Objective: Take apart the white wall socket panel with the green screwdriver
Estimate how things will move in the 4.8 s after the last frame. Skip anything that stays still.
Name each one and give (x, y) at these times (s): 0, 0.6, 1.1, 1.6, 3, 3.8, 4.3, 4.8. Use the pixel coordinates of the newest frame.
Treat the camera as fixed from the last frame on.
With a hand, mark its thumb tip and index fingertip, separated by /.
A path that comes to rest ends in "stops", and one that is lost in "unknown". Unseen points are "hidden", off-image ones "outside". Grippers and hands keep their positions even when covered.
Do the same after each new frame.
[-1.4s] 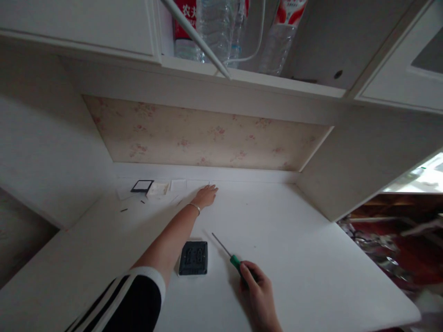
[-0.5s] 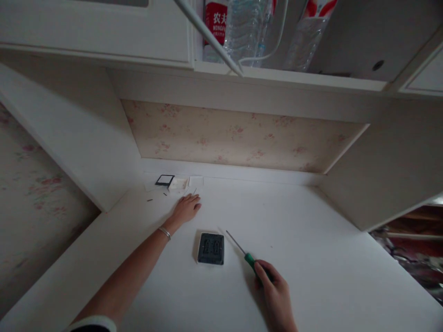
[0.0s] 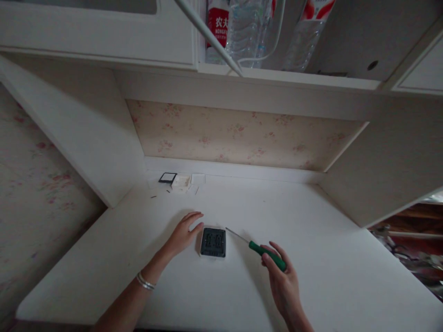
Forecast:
green screwdriver: (258, 248) (231, 230) (219, 228) (206, 224) (208, 222) stops
left hand: (202, 223)/(204, 215) (209, 262)/(207, 229) stops
right hand: (266, 255)/(270, 244) (235, 208)/(232, 221) (221, 207)/(219, 222) (197, 212)/(200, 216) (203, 220)/(209, 212) (203, 217)/(210, 210) (207, 221)/(203, 212) (202, 218)/(203, 214)

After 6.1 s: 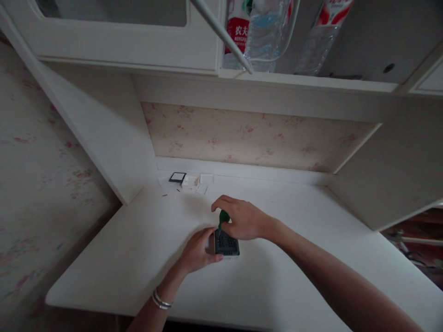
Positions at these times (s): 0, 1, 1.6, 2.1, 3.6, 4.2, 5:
green screwdriver: (223, 219) (224, 218) (226, 219) (226, 221) (248, 230) (245, 227) (242, 227)
right hand: (221, 222)/(212, 212) (223, 222)/(215, 213) (221, 219)/(221, 219) (227, 226)/(216, 217) (242, 227)/(243, 231) (238, 215)/(248, 217) (245, 223)/(239, 226)

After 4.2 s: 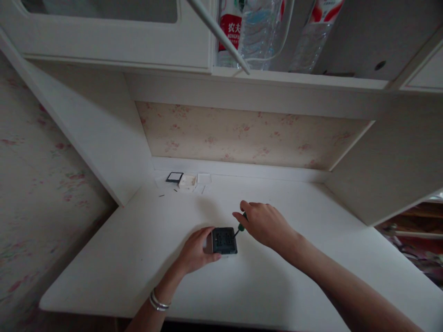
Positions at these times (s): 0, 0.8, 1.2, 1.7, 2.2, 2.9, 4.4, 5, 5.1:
right hand: (235, 214)/(245, 215) (242, 222)/(236, 224) (234, 214)/(229, 212) (234, 211)/(231, 211) (236, 215)/(224, 209) (236, 213)/(231, 211) (240, 223)/(227, 217) (235, 218)/(231, 211) (233, 211)/(230, 210)

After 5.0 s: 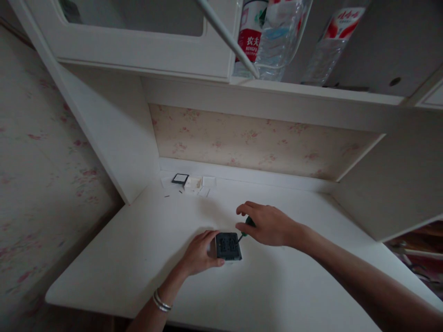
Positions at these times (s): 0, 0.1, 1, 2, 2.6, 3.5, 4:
right hand: (243, 223)/(239, 216) (241, 217)/(238, 216) (243, 216)/(234, 211) (239, 225)/(234, 215) (249, 230)/(235, 219) (254, 229)/(240, 222) (252, 222)/(249, 226)

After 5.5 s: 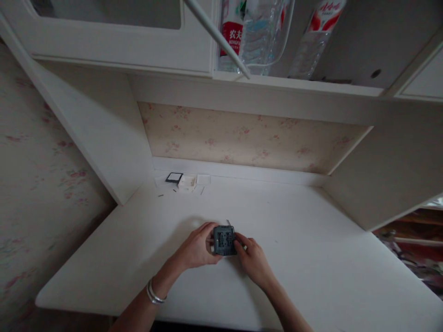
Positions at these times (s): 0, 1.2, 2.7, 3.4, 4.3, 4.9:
black socket module: (224, 240) (216, 239) (203, 227) (197, 228) (188, 229) (188, 231)
small dark screw: hidden hidden hidden hidden (203, 197) (190, 204)
left hand: (220, 258)/(222, 228) (209, 243)/(209, 234) (199, 237)/(202, 228) (188, 231)/(187, 225) (180, 233)/(181, 231) (180, 234)/(180, 232)
right hand: (237, 240)/(232, 234) (227, 243)/(228, 232) (197, 239)/(189, 234) (203, 205)/(199, 202) (203, 194)/(205, 195) (195, 198)/(197, 200)

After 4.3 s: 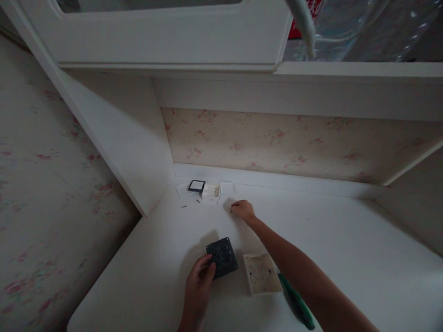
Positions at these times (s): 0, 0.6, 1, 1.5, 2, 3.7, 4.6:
green screwdriver: (286, 286) (286, 286) (286, 286) (286, 286) (286, 286) (298, 296) (186, 273)
black socket module: (222, 257) (222, 258) (228, 253) (249, 206) (243, 190) stops
white mounting box: (262, 274) (262, 274) (262, 274) (262, 274) (263, 274) (244, 206) (244, 206)
small dark screw: (230, 210) (216, 219) stops
left hand: (214, 263)/(212, 256) (214, 264)/(211, 257) (221, 260)/(216, 252) (243, 280)/(233, 266) (250, 280)/(245, 290) (323, 327)/(307, 295) (182, 288)/(187, 271)
right hand: (230, 207)/(232, 207) (223, 213)/(225, 214) (238, 251)/(238, 251) (254, 206)/(253, 207) unknown

